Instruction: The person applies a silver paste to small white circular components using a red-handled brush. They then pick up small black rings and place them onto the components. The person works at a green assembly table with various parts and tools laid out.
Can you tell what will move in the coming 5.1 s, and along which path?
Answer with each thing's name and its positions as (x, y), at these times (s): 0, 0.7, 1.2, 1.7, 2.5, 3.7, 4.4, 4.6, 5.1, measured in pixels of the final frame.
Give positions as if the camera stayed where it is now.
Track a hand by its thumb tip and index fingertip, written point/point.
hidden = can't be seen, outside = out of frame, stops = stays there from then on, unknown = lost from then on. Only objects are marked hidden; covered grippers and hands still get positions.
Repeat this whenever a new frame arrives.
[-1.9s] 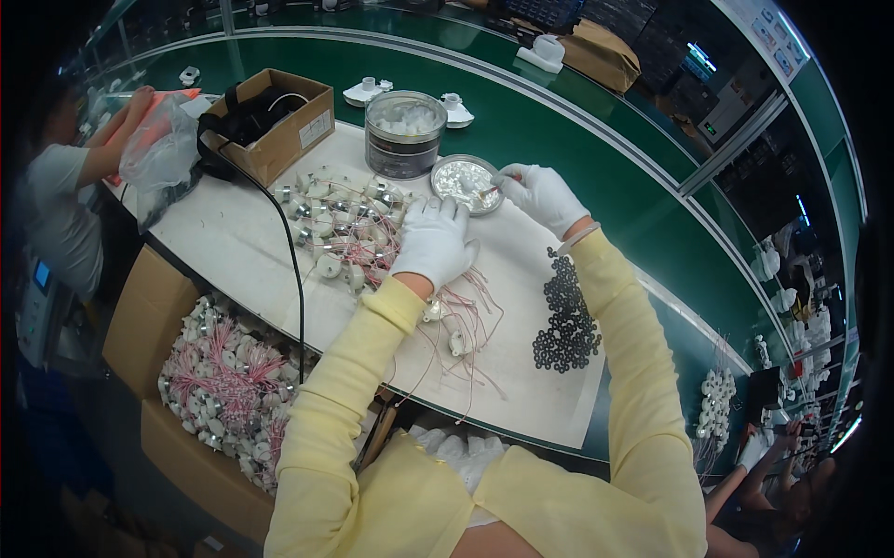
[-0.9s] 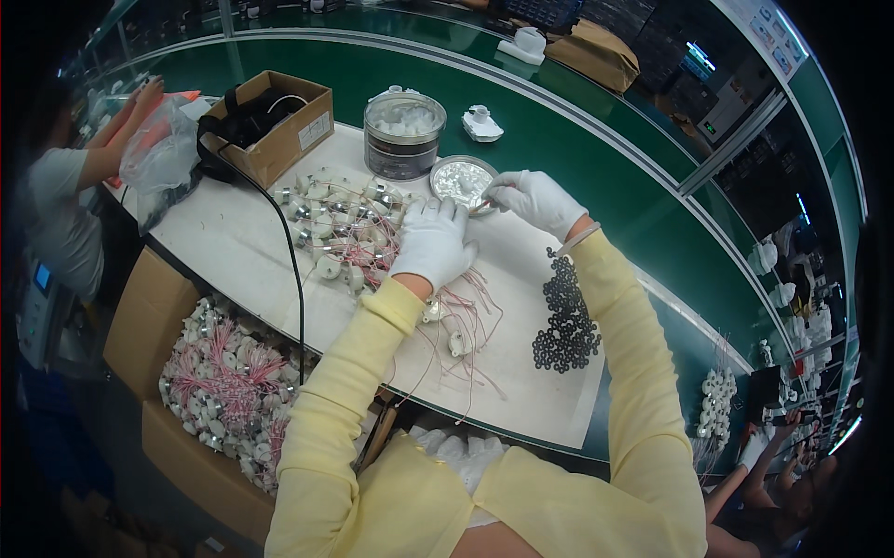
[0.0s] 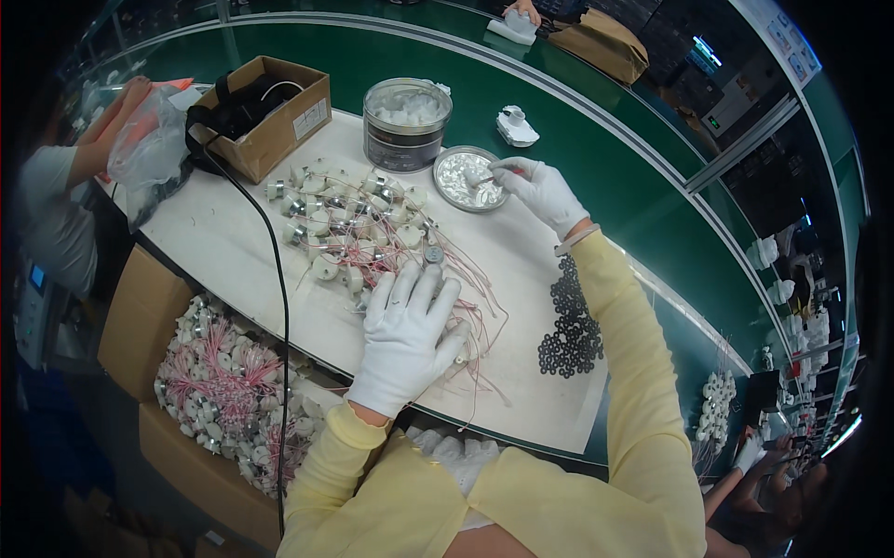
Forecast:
red-handled brush: (486, 180) (488, 176) (500, 186) (594, 256) (642, 398) hidden (492, 236) stops
white round wired component: hidden hidden hidden hidden hidden (628, 236) (613, 371) (613, 363) (614, 359)
white round wired component: (467, 349) (467, 349) (467, 349) (467, 349) (467, 349) (467, 349) (467, 349) (467, 349) (488, 369)
right hand: (499, 172)/(492, 172) (501, 162)/(496, 168) (515, 165)/(505, 177) (625, 237)/(597, 240) (667, 413)/(650, 395) (654, 230)/(615, 208) (616, 371)/(612, 354) (613, 368)/(612, 351) (619, 356)/(614, 345)

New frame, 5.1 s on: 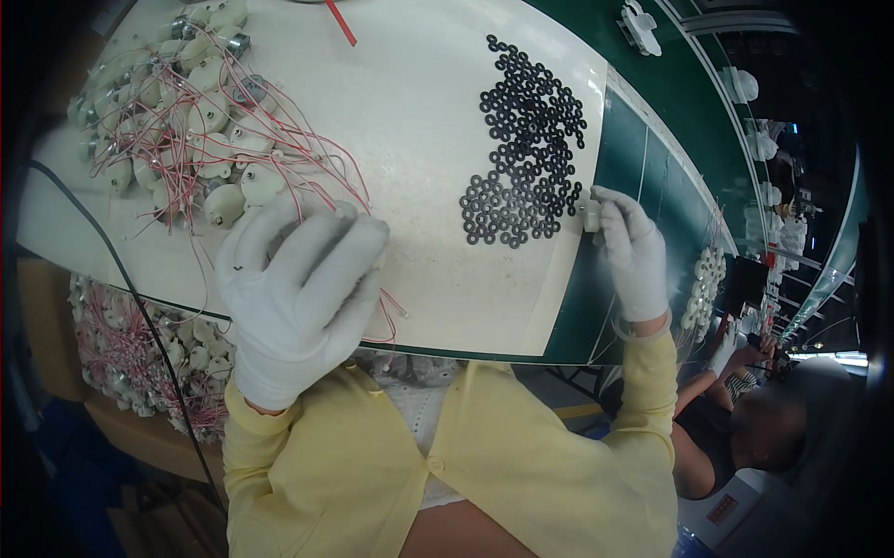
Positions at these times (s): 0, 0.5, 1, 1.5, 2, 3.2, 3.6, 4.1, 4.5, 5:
white round wired component: (591, 215) (585, 216) (586, 219) (600, 213) (607, 233) (633, 208) stops
white round wired component: (372, 251) (370, 262) (369, 287) (384, 282) (388, 278) (604, 291) (591, 249) (599, 269) (617, 370) (572, 248)
white round wired component: hidden hidden hidden hidden hidden hidden hidden (298, 241) (311, 241) (322, 234)
small black ring: hidden (572, 210) (579, 224) (594, 200) hidden (640, 200) stops
left hand: (357, 267)/(374, 226) (362, 282)/(371, 217) (358, 299)/(363, 246) (367, 299)/(381, 235) (374, 293)/(386, 231) (291, 175)/(277, 148) (312, 205)/(314, 160) (295, 239)/(288, 193) (313, 243)/(312, 195) (316, 240)/(311, 189)
right hand: (598, 212)/(591, 193) (590, 219)/(589, 204) (600, 234)/(591, 216) (610, 247)/(593, 225) (608, 229)/(619, 210) (576, 291)/(597, 253) (566, 273)/(585, 239) (609, 273)/(607, 243) (613, 384)/(615, 364) (579, 254)/(587, 227)

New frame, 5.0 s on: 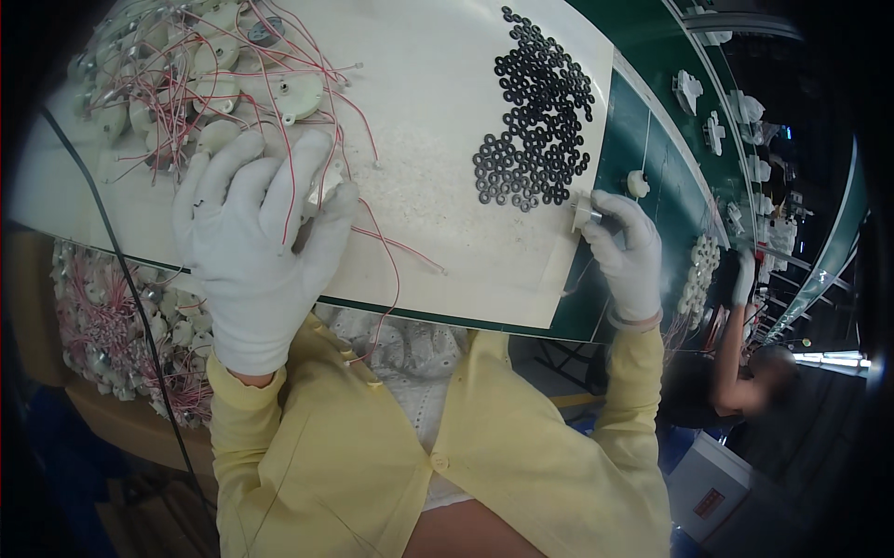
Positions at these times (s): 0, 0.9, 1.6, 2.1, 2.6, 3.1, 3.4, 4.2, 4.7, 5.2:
white round wired component: (583, 213) (587, 227) (618, 233) (613, 246) (608, 250) (644, 210) stops
white round wired component: (327, 184) (326, 184) (372, 197) (364, 213) (354, 221) (346, 257) (498, 355) (576, 244) (579, 219) (569, 232)
white round wired component: (298, 93) (298, 93) (298, 93) (298, 93) (298, 93) (298, 93) (298, 93) (331, 111) hidden hidden
small black ring: hidden (577, 222) hidden hidden hidden (652, 205) stops
small black ring: hidden hidden hidden hidden hidden hidden hidden hidden (557, 200) (558, 223)
left hand: (318, 193)/(319, 134) (319, 191)/(321, 134) (344, 202)/(360, 157) (357, 224)/(363, 166) (352, 231)/(356, 173) (353, 252)/(340, 200) (461, 349)/(422, 323) (338, 107)/(334, 79) (371, 170)/(401, 107) (374, 202)/(399, 144)
right hand: (584, 226)/(593, 199) (604, 235)/(598, 226) (614, 272)/(605, 255) (608, 243)/(617, 234) (609, 248)/(613, 268) (655, 232)/(673, 212) (545, 349)/(431, 261) (571, 244)/(580, 224) (583, 223)/(581, 197) (565, 235)/(579, 213)

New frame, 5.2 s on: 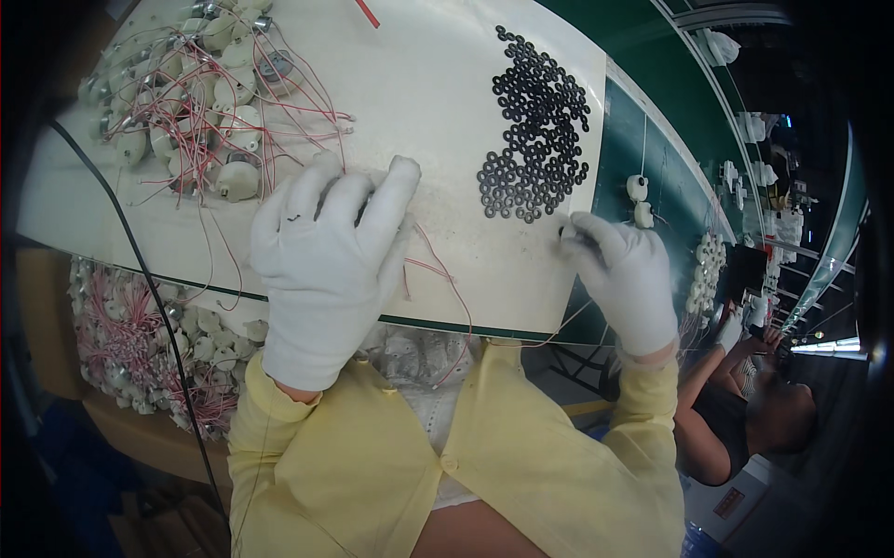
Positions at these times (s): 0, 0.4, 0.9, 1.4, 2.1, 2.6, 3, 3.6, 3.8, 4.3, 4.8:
white round wired component: (571, 240) (566, 258) (566, 256) (643, 232) stops
white round wired component: hidden hidden hidden (394, 228) (532, 227) (595, 230) (587, 198) (579, 222) (575, 256) (596, 264) (611, 232)
white round wired component: (239, 180) (239, 180) (239, 180) (239, 180) (239, 180) (252, 185) (299, 207) (308, 209) (304, 208) (304, 194) (301, 202)
small black ring: (562, 232) (564, 249) (608, 236) (647, 225) stops
small black ring: hidden hidden hidden hidden hidden hidden hidden (568, 215) (565, 250) hidden hidden
left hand: (387, 221)/(407, 166) (391, 219)/(406, 171) (392, 218)/(404, 172) (386, 221)/(402, 169) (535, 323)/(564, 290) (273, 175)/(269, 137) (302, 195)/(309, 152) (306, 194)/(310, 137) (304, 195)/(306, 139) (301, 190)/(307, 137) (304, 199)/(303, 158)
right hand: (569, 243)/(581, 221) (559, 263)/(572, 242) (570, 252)/(578, 238) (626, 261)/(637, 247) (581, 269)/(501, 280) (606, 221)/(597, 209) (591, 204)/(587, 182) (586, 233)/(582, 213) (581, 266)/(579, 247) (607, 256)/(606, 242) (604, 253)/(620, 234)

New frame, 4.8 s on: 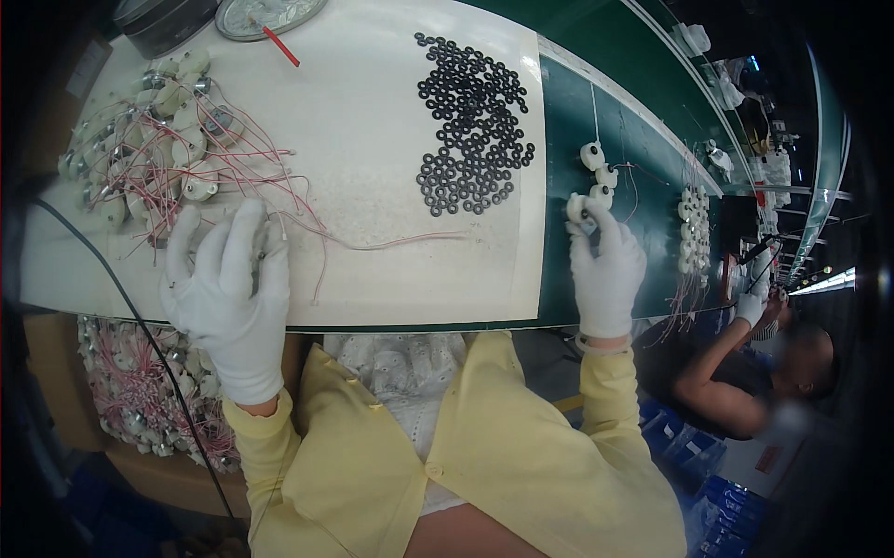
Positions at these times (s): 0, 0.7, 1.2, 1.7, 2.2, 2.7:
white round wired component: (265, 237) (491, 330) (535, 200) (527, 184) (531, 209) (524, 234)
white round wired component: (200, 180) (200, 180) (214, 172) (237, 181) (248, 221) hidden
small black ring: hidden hidden hidden hidden (521, 206) (529, 224)
left hand: (266, 233)/(254, 198) (361, 245)/(359, 211) (239, 169)/(230, 141) (254, 174)/(262, 128) (264, 218)/(268, 167) (265, 218)/(271, 170)
right hand: (575, 230)/(586, 208) (507, 219)/(428, 307) (535, 194)/(533, 180) (533, 187)/(527, 161) (530, 204)/(532, 200) (530, 232)/(537, 212)

